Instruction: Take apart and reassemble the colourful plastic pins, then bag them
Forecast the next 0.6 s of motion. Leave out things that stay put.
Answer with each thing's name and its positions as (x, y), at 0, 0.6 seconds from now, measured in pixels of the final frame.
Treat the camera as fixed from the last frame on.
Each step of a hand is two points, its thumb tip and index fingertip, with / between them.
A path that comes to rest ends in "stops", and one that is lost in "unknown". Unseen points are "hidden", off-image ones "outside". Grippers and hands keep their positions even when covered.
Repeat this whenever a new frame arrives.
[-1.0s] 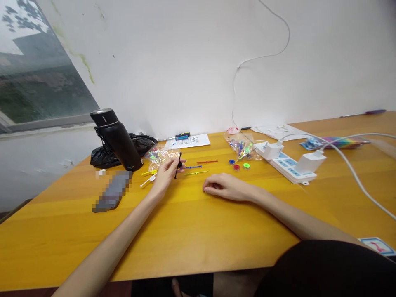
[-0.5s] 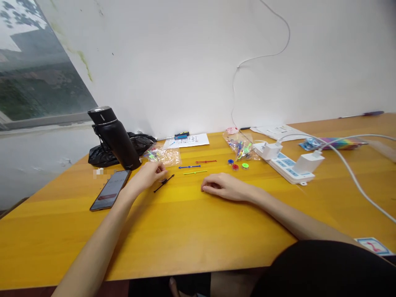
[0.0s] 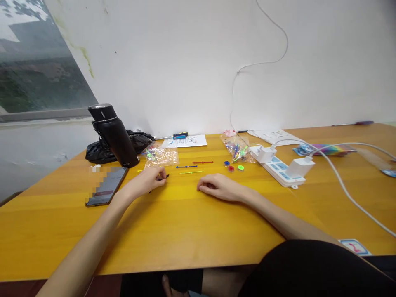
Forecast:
black plastic pin with disc: (162, 181) (145, 183)
left hand: (166, 181)/(164, 180) (147, 178)/(149, 179)

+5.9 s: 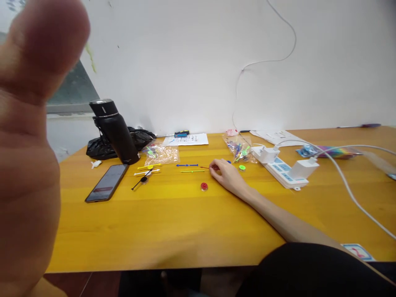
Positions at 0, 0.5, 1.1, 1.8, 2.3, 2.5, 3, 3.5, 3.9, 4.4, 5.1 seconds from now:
red pin stick: (208, 167) (207, 161) (203, 165) (197, 168) (198, 168) (198, 167) (201, 171) (201, 171) (201, 171) (193, 167) (193, 163)
red pin disc: (204, 186) (204, 186) (199, 174) (199, 170) (199, 169) (199, 168) (204, 173) (204, 173) (203, 173) (194, 166) (194, 161)
right hand: (211, 169)/(210, 170) (208, 165)/(206, 162) (206, 167)/(205, 166) (201, 174)/(202, 172) (201, 173)/(204, 170) (201, 173)/(203, 168) (200, 177)/(196, 175) (200, 178)/(196, 176) (200, 177)/(196, 176) (199, 176)/(193, 169) (200, 177)/(195, 172)

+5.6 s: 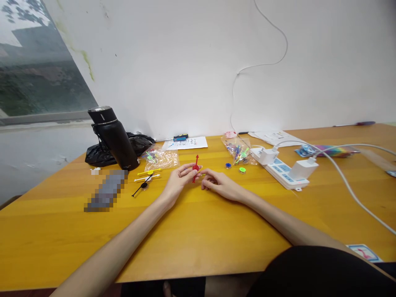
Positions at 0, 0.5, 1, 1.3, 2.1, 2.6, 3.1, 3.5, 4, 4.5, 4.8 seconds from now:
red pin stick: (196, 167) (195, 167) (193, 167) (195, 169) (197, 171) (201, 170) (202, 167) (168, 159) (158, 169) (160, 172) (160, 172)
red pin disc: (196, 167) (196, 167) (195, 167) (197, 169) (198, 171) (202, 170) (203, 167) (168, 159) (159, 169) (160, 173) (160, 173)
left hand: (199, 170)/(197, 165) (195, 167)/(196, 162) (195, 171)/(194, 162) (196, 172)/(196, 164) (200, 175)/(199, 170) (200, 174)/(201, 169) (202, 175)/(203, 175) (179, 164)/(177, 162) (169, 165)/(169, 162) (172, 168)/(175, 163) (173, 170)/(176, 161)
right hand: (202, 182)/(197, 178) (202, 182)/(198, 180) (202, 182)/(197, 179) (202, 182)/(196, 178) (205, 173)/(201, 179) (204, 172)/(204, 175) (207, 168)/(204, 172) (206, 170)/(202, 171) (206, 171)/(202, 171) (206, 172)/(201, 172) (206, 174)/(200, 175)

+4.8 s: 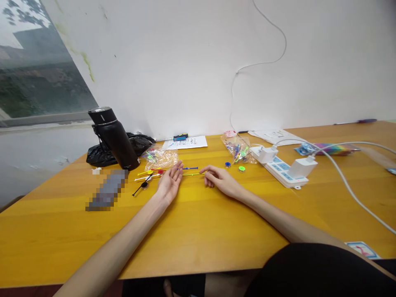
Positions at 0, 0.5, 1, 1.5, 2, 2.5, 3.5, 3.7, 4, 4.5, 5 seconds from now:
blue pin stick: (189, 168) (189, 168) (189, 168) (189, 168) (189, 168) (189, 168) (196, 172) (195, 173) (196, 174) (194, 159) (193, 163)
blue pin disc: (227, 164) (222, 166) (217, 167) (204, 171) (201, 174) (195, 171) (192, 169) (191, 169) (192, 168) (186, 163) (194, 166)
left hand: (173, 169)/(176, 161) (172, 168)/(173, 159) (170, 168)/(174, 160) (190, 167)/(191, 166) (202, 177)/(201, 173) (195, 174)/(196, 172) (190, 170)/(191, 169) (190, 170)/(191, 169) (191, 169)/(192, 168) (186, 165)/(185, 163) (192, 168)/(192, 166)
right hand: (205, 173)/(200, 174) (225, 168)/(219, 168) (216, 169)/(213, 167) (205, 175)/(206, 172) (205, 174)/(203, 175) (207, 176)/(201, 173) (205, 178)/(198, 174) (205, 180)/(197, 180) (205, 179)/(198, 178) (211, 168)/(202, 165) (210, 169)/(201, 168)

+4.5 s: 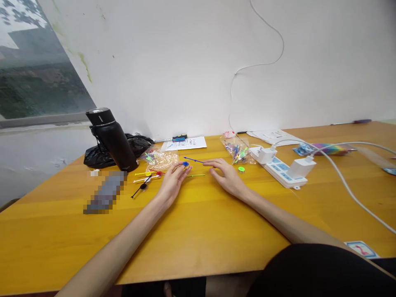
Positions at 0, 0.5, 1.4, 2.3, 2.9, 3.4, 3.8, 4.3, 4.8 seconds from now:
blue pin stick: (194, 160) (193, 164) (193, 164) (191, 169) (195, 169) (195, 166) (201, 162) (202, 168) (197, 165)
blue pin disc: (186, 164) (194, 167) (193, 167) (191, 170) (195, 170) (194, 166) (201, 162) (201, 168) (197, 165)
left hand: (186, 166)/(184, 164) (192, 169)/(192, 166) (192, 167)/(192, 163) (191, 165)/(194, 171) (193, 167)/(199, 170) (191, 165)/(193, 161) (198, 171)/(199, 170) (205, 178)/(202, 178) (200, 173)/(196, 175)
right hand: (211, 169)/(202, 166) (210, 170)/(201, 169) (209, 174)/(197, 171) (206, 180)/(198, 182) (203, 175)/(200, 175) (200, 179)/(199, 185) (201, 176)/(204, 184) (201, 184)/(199, 188) (201, 185)/(200, 189)

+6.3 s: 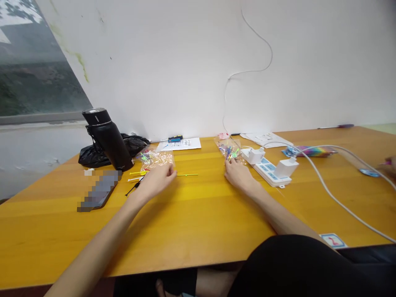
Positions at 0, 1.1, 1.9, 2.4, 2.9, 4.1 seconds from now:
left hand: (177, 171)/(171, 177) (184, 175)/(186, 168) (182, 167)/(181, 162) (185, 170)/(191, 166) (190, 176)/(192, 169) (190, 177)/(193, 172)
right hand: (228, 170)/(226, 166) (199, 178)/(193, 176) (200, 177)/(200, 178) (197, 177)/(195, 177) stops

